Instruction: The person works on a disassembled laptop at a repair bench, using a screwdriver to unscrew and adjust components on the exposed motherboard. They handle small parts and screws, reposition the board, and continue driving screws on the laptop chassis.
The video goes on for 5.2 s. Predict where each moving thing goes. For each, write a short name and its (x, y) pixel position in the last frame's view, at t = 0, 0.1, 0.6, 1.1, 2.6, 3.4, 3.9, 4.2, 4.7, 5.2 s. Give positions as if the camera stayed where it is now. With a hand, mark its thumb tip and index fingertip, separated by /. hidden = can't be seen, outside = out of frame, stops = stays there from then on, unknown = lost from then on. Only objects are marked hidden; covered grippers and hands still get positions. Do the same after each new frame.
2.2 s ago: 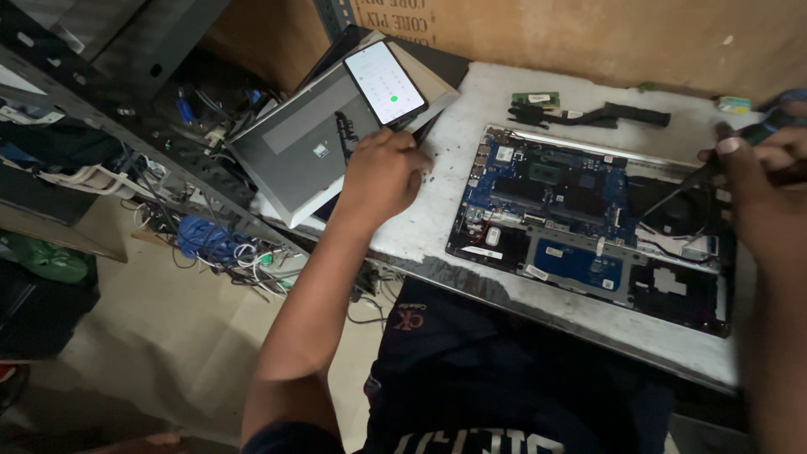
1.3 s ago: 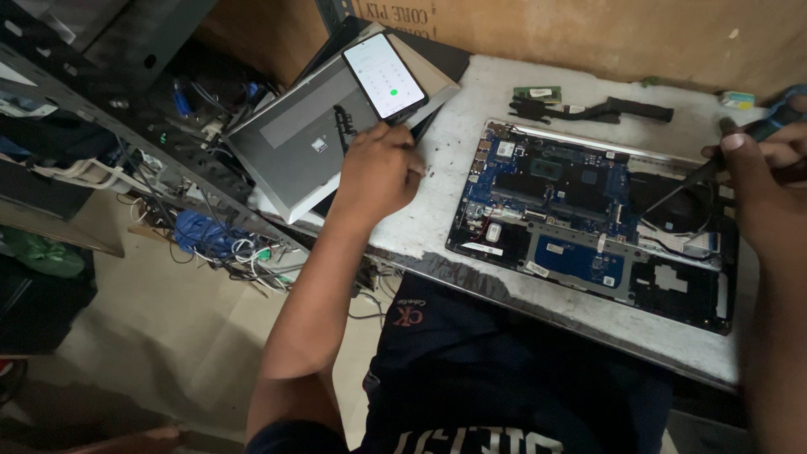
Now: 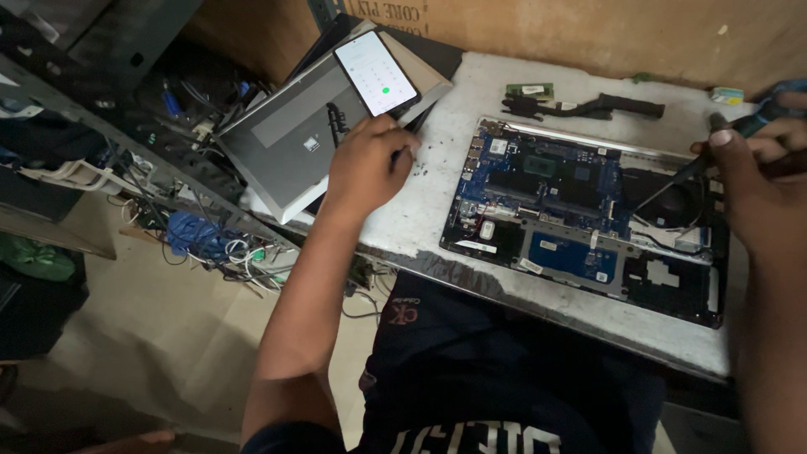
black and blue screwdriver: (701, 161) (703, 159) outside outside (751, 126) (736, 128) (774, 129) (749, 142) (739, 154) (724, 160)
black heatsink with heat pipe: (584, 107) (584, 107) (584, 107) (584, 107) (582, 110) (589, 110) (613, 100) (602, 145) (594, 167) (592, 169)
left hand: (407, 154)/(415, 147) (407, 152)/(414, 147) (410, 154)/(413, 148) (414, 161)/(417, 158) (512, 106)/(499, 100) (519, 108)/(513, 91) (519, 99)/(522, 90) (511, 140)/(515, 134) (512, 156)/(507, 139) (513, 163)/(512, 152)
right hand: (723, 137)/(746, 131) (723, 136)/(762, 118) outside outside (752, 124)/(761, 106) (737, 131)/(745, 104) (740, 120)/(753, 117) (716, 139)/(714, 158) (690, 165)/(695, 167) (686, 174)/(689, 172)

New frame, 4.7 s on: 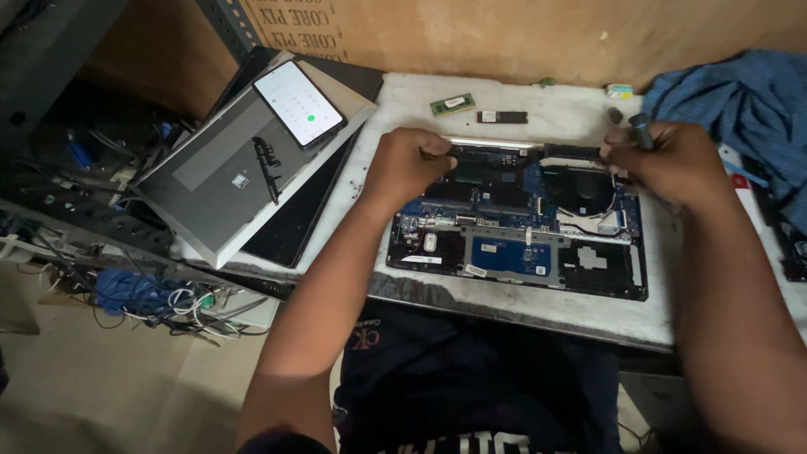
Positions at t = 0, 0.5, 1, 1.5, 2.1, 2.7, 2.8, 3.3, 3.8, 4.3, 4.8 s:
black and blue screwdriver: (644, 139) (633, 145) (634, 146) (640, 154) (630, 154) (637, 143) (636, 143) (631, 144) (625, 147) (635, 129) (639, 127)
left hand: (452, 163)/(445, 148) (453, 170)/(451, 160) (465, 181)/(460, 156) (462, 194)/(465, 167) (459, 185)/(462, 162) (453, 181)/(456, 164) (456, 180)/(458, 162) (452, 187)/(460, 163) (451, 189)/(458, 163) (406, 132)/(417, 111) (374, 179)/(371, 178)
right hand: (607, 153)/(612, 154) (605, 161)/(607, 159) (606, 165)/(615, 160) (613, 173)/(617, 161) (605, 171)/(606, 160) (614, 143)/(613, 142) (611, 143)/(613, 143) (607, 149)/(609, 143) (602, 153)/(604, 147) (625, 132)/(622, 123) (651, 115)/(663, 92)

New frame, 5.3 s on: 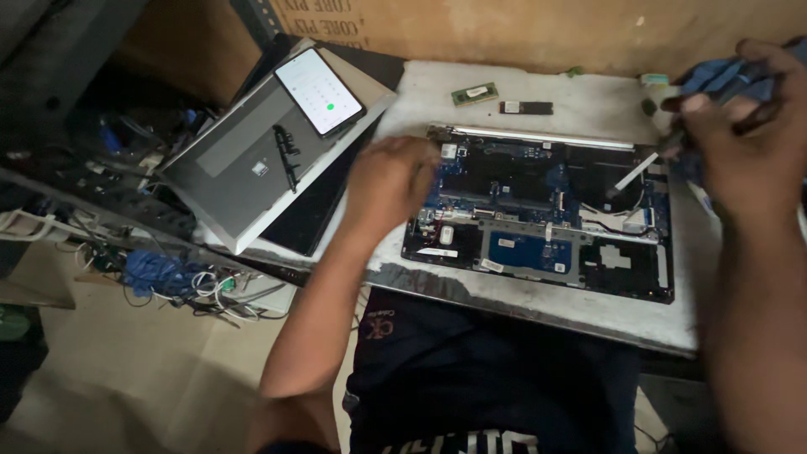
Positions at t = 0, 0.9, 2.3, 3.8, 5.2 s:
black and blue screwdriver: (678, 136) (617, 145) (539, 106) (527, 121) (514, 120)
left hand: (429, 166)/(435, 158) (526, 190)/(528, 184) (491, 171)/(494, 164) (478, 186)/(491, 177) (483, 184)/(486, 176)
right hand: (695, 105)/(739, 63) (623, 131)/(681, 90) (534, 111)/(584, 60) (508, 130)/(554, 78) (500, 124)/(538, 81)

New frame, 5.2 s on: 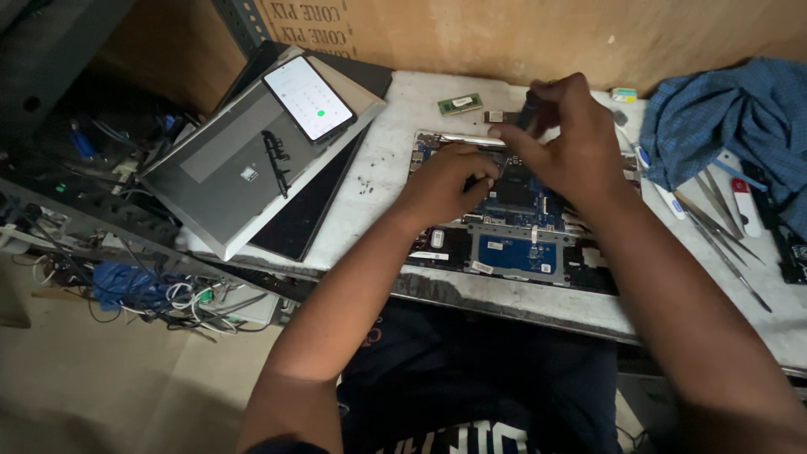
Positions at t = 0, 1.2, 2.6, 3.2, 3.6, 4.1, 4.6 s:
black and blue screwdriver: (521, 125) (509, 120) (512, 125) (509, 125) (511, 127) (496, 134) (492, 136)
left hand: (488, 185)/(491, 177) (476, 169)/(486, 155) (470, 174)/(478, 163) stops
right hand: (507, 129)/(543, 91) (498, 124)/(528, 82) (496, 128)/(533, 96) (497, 128)/(523, 96) (493, 129)/(528, 95) (495, 135)/(516, 112) (500, 130)/(510, 98)

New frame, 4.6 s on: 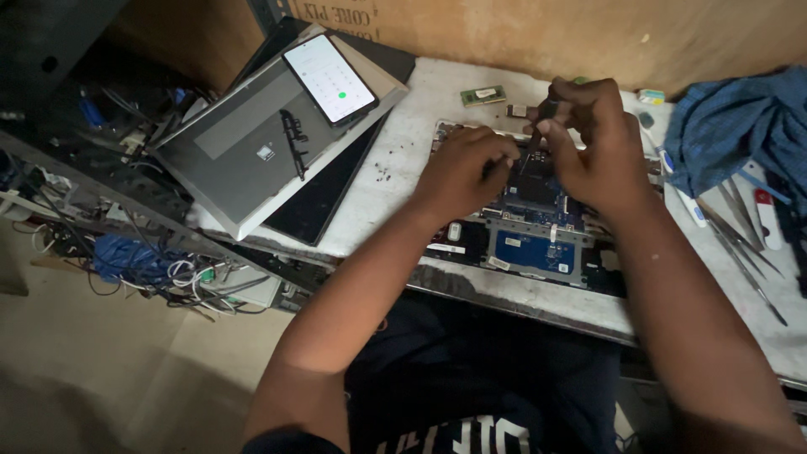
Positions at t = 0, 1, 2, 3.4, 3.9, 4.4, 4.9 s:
black and blue screwdriver: (538, 130) (587, 119) (587, 122) (604, 124) stops
left hand: (504, 168)/(513, 156) (387, 170)/(387, 172) (385, 173)/(389, 172) (496, 179)/(503, 166) (496, 183)/(501, 170) (492, 180)/(498, 166) (490, 175)/(495, 163)
right hand: (547, 124)/(563, 91) (596, 116)/(631, 83) (596, 117)/(627, 85) (623, 120)/(679, 82) (628, 120)/(681, 92) stops

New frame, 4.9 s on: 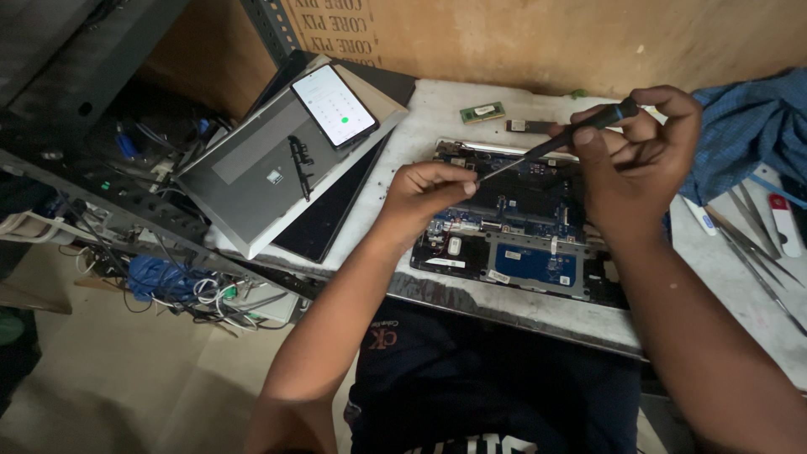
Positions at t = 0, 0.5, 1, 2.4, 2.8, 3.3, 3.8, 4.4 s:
black and blue screwdriver: (564, 140) (552, 151) (547, 148) (465, 107) (466, 108) (458, 112) (460, 103) (495, 101)
left hand: (467, 190)/(472, 178) (462, 183)/(466, 169) (475, 193)/(476, 185) (443, 159)/(453, 157) (444, 162)/(455, 159) (442, 164)/(453, 159) (439, 155)/(450, 150) (453, 169)/(456, 149)
right hand: (585, 131)/(636, 100) (567, 151)/(627, 136) (544, 152)/(593, 131) (462, 101)/(481, 63) (460, 110)/(483, 68) (450, 113)/(468, 75) (453, 100)/(479, 61) (495, 95)/(535, 64)

